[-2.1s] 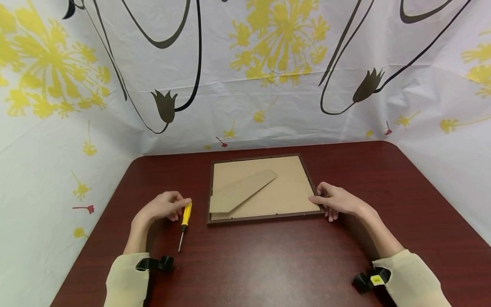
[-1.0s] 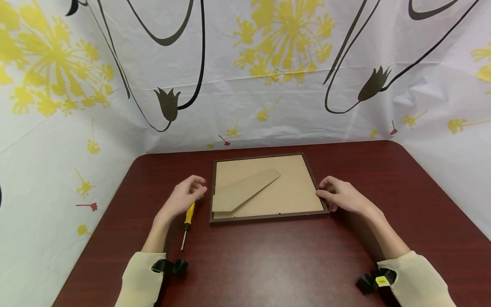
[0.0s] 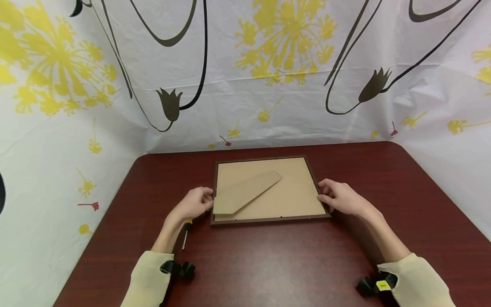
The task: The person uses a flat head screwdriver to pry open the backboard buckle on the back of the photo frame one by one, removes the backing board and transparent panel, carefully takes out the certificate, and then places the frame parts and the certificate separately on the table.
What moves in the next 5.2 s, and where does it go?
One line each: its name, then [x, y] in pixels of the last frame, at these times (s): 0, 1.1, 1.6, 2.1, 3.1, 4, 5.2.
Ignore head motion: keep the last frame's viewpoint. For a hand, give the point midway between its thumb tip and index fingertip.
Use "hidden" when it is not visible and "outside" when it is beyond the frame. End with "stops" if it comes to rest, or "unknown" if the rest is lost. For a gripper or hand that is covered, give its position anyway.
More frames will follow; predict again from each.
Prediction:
dark brown photo frame: [269, 189] [271, 199] stops
brown backing board with stand: [268, 188] [270, 198] [270, 198] [269, 198] [271, 195] [283, 196] [283, 196]
right hand: [322, 193] [325, 190] [296, 185] [278, 186] [276, 184] [287, 186] [331, 176]

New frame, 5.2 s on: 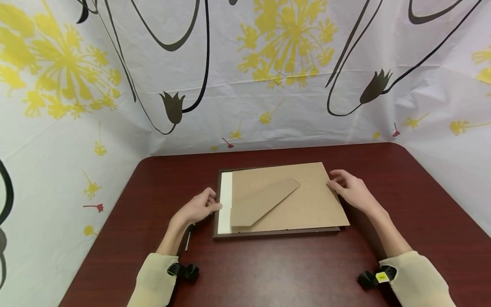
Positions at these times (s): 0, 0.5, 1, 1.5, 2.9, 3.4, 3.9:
brown backing board with stand: [285, 197] [285, 197] [290, 194] [305, 190] [382, 172] [395, 177] [408, 181]
right hand: [333, 177] [330, 185] [335, 180] [351, 174] [440, 187] unknown

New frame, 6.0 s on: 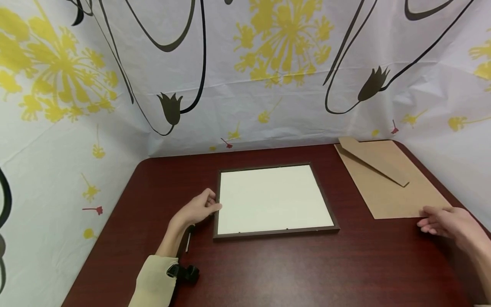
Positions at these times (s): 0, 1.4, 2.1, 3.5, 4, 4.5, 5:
dark brown photo frame: [272, 200] [272, 200] [273, 201] [278, 219] stops
cream paper certificate: [272, 200] [272, 200] [272, 202] [276, 220] stops
right hand: [425, 211] [347, 184] [320, 187] [320, 190] [319, 194] [316, 195] [317, 190]

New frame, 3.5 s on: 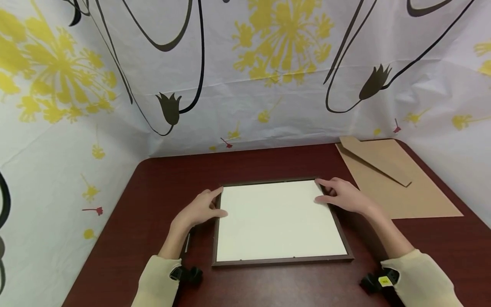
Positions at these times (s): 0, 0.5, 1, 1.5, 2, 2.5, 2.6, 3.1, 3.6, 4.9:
cream paper certificate: [276, 220] [276, 220] [276, 219] [276, 217] [278, 216] [290, 208] [291, 206] [297, 184] [297, 174] [286, 212]
left hand: [228, 201] [230, 202] [230, 202] [230, 202] [230, 202] [228, 201] [228, 200] [227, 181] [243, 169] [296, 186]
right hand: [321, 191] [319, 195] [317, 196] [317, 191] [327, 195] [337, 178] [336, 176] [349, 159] [344, 155] [304, 170]

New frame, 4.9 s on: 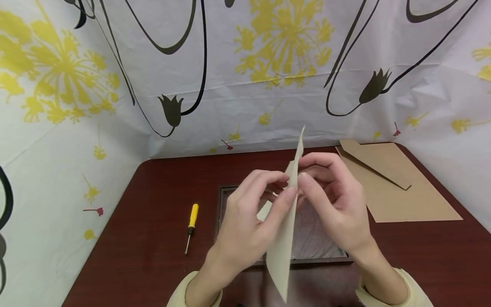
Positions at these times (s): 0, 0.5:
cream paper certificate: [287, 213] [280, 198]
left hand: [297, 187] [281, 184]

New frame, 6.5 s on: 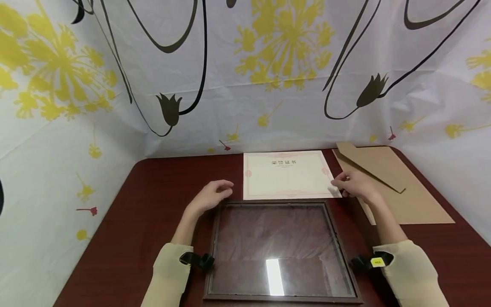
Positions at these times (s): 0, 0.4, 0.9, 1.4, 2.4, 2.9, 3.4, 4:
transparent panel: [277, 249] [277, 249] [277, 249] [277, 249] [279, 242] stops
left hand: [237, 189] [226, 194] [223, 205] [223, 209] [227, 202] stops
right hand: [337, 184] [323, 192] [327, 207] [332, 213] [332, 208] stops

